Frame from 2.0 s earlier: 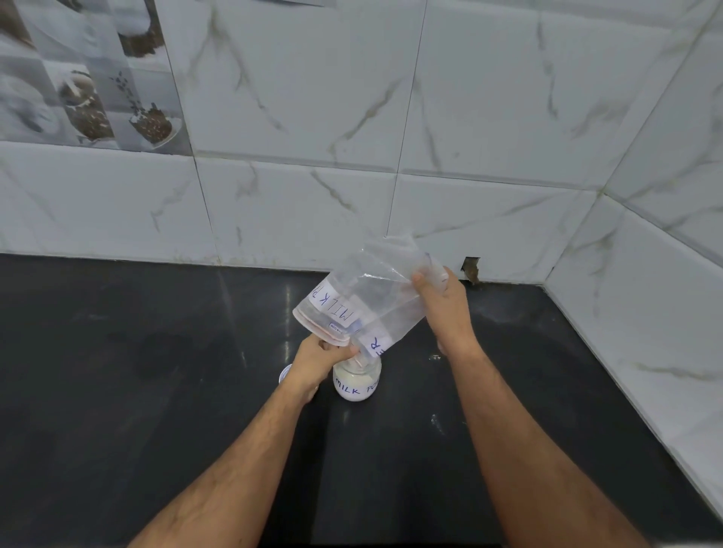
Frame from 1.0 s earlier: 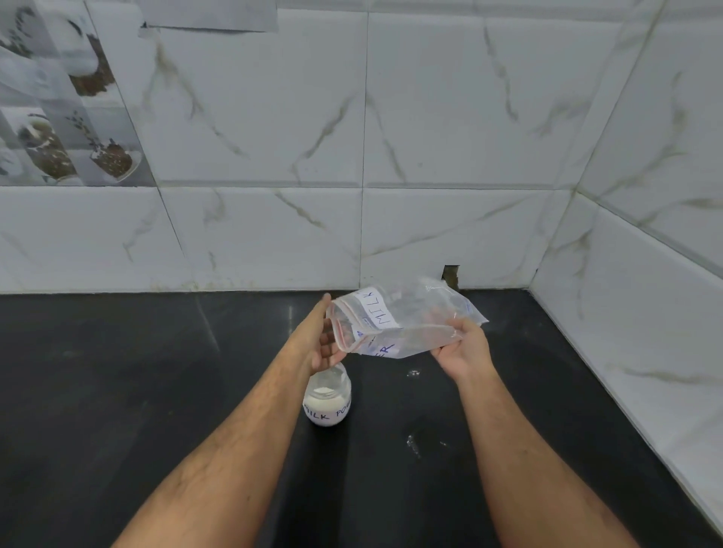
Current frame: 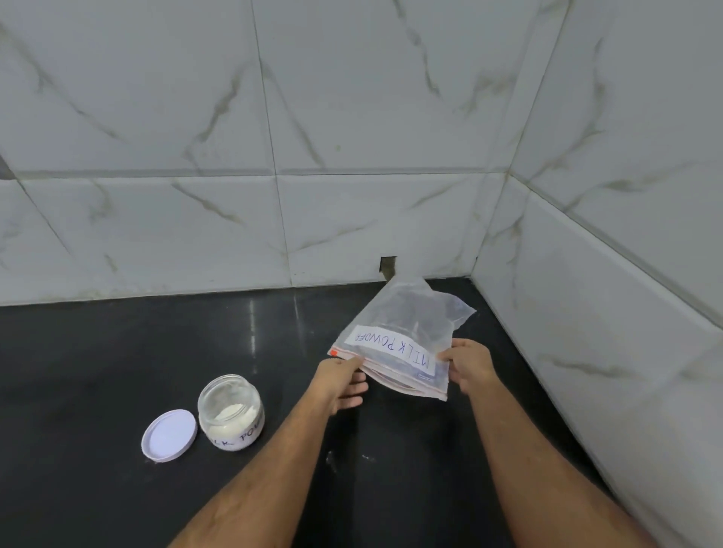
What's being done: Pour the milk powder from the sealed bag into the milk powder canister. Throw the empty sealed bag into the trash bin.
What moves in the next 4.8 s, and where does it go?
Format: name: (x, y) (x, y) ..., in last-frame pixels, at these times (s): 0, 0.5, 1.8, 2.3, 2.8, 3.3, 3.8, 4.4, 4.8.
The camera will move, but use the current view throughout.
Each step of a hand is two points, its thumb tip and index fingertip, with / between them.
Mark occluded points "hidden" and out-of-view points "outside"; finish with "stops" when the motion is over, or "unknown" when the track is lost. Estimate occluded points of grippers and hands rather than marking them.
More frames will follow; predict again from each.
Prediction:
clear zip bag labeled milk powder: (402, 336) (431, 354) (394, 370) (394, 370) (394, 370) (403, 367) (428, 358) (441, 349) (464, 422)
left hand: (362, 357)/(364, 366) (379, 356)/(377, 361) (180, 444)/(170, 404) (188, 454)/(182, 403) (193, 449)/(184, 403) (245, 339)/(242, 319) (384, 358)/(378, 349) (390, 337)/(378, 336) (415, 397)/(417, 406)
right hand: (440, 362)/(439, 349) (466, 357)/(484, 346) (214, 461)/(275, 380) (194, 443)/(239, 400) (202, 448)/(244, 402) (349, 384)/(365, 355) (473, 360)/(484, 368) (477, 355)/(471, 357) (527, 435)/(515, 436)

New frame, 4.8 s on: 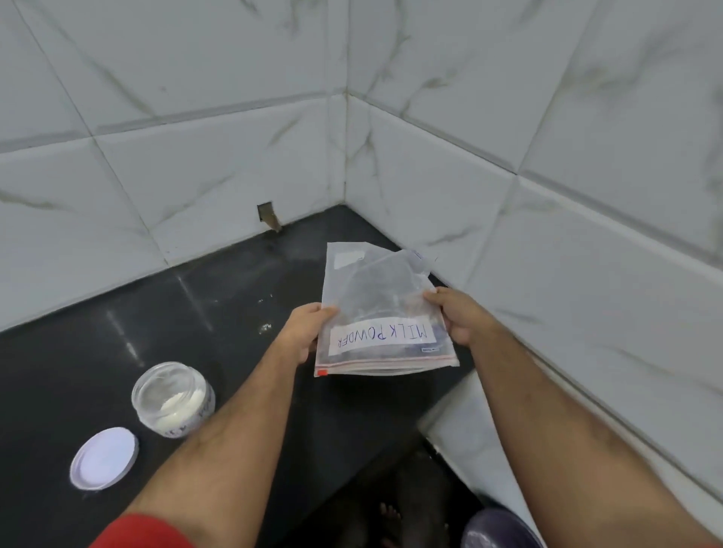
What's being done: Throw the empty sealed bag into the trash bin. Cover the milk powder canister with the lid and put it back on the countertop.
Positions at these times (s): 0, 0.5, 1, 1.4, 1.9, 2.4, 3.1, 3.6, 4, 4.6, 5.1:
clear zip bag labeled milk powder: (380, 308) (499, 407) (617, 511) outside outside outside outside outside hidden hidden hidden
left hand: (336, 309)/(340, 316) (434, 409)/(436, 407) (534, 471)/(549, 492) (566, 544)/(543, 508) (532, 533)/(500, 502) outside outside/(507, 537) (491, 462)/(471, 413) (313, 382)/(296, 330) (91, 418)/(65, 379) (123, 457)/(77, 434)
right hand: (423, 298)/(416, 302) (561, 440)/(550, 427) outside/(668, 518) (709, 540)/(677, 535) outside outside outside/(560, 546) (526, 461)/(526, 413) (379, 371)/(387, 319) (206, 369)/(191, 329) (204, 423)/(195, 351)

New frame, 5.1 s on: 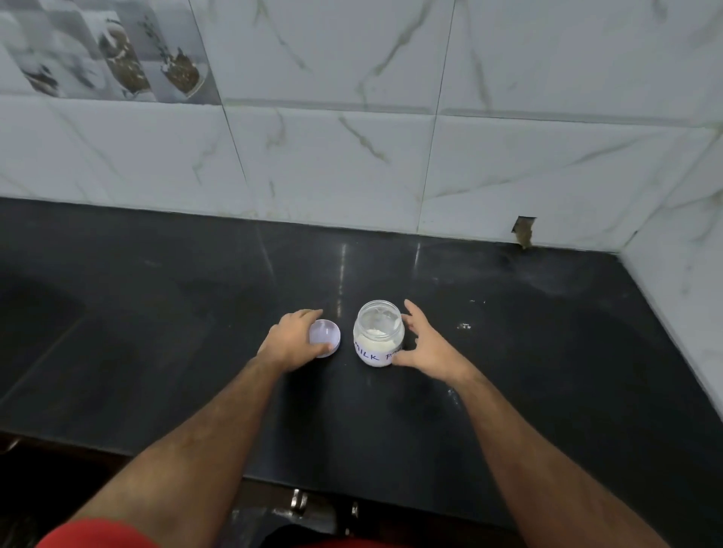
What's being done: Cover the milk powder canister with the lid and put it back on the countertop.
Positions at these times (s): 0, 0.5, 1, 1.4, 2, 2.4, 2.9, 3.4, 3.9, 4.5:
clear milk powder canister: (378, 333) (378, 333) (374, 331) (376, 328) (382, 309) (381, 309) (392, 307) (402, 305) (389, 302) (371, 296)
round white canister lid: (323, 337) (323, 337) (329, 335) (334, 296) (385, 272) (377, 272) (389, 268) (392, 265) (396, 261) (375, 256)
left hand: (331, 344)/(317, 310) (336, 358)/(324, 309) (333, 348)/(329, 311) (344, 289)/(330, 279) (390, 275)/(379, 257) (401, 258)/(401, 269) (395, 258)/(396, 253) (422, 249)/(402, 264) (400, 261)/(398, 243) (394, 253)/(375, 247)
right hand: (388, 363)/(408, 307) (357, 366)/(407, 313) (348, 365)/(401, 316) (358, 350)/(392, 317) (365, 321)/(396, 291) (368, 321)/(388, 289) (384, 314)/(393, 290) (380, 318)/(409, 286) (391, 304)/(380, 289) (346, 297)/(387, 271)

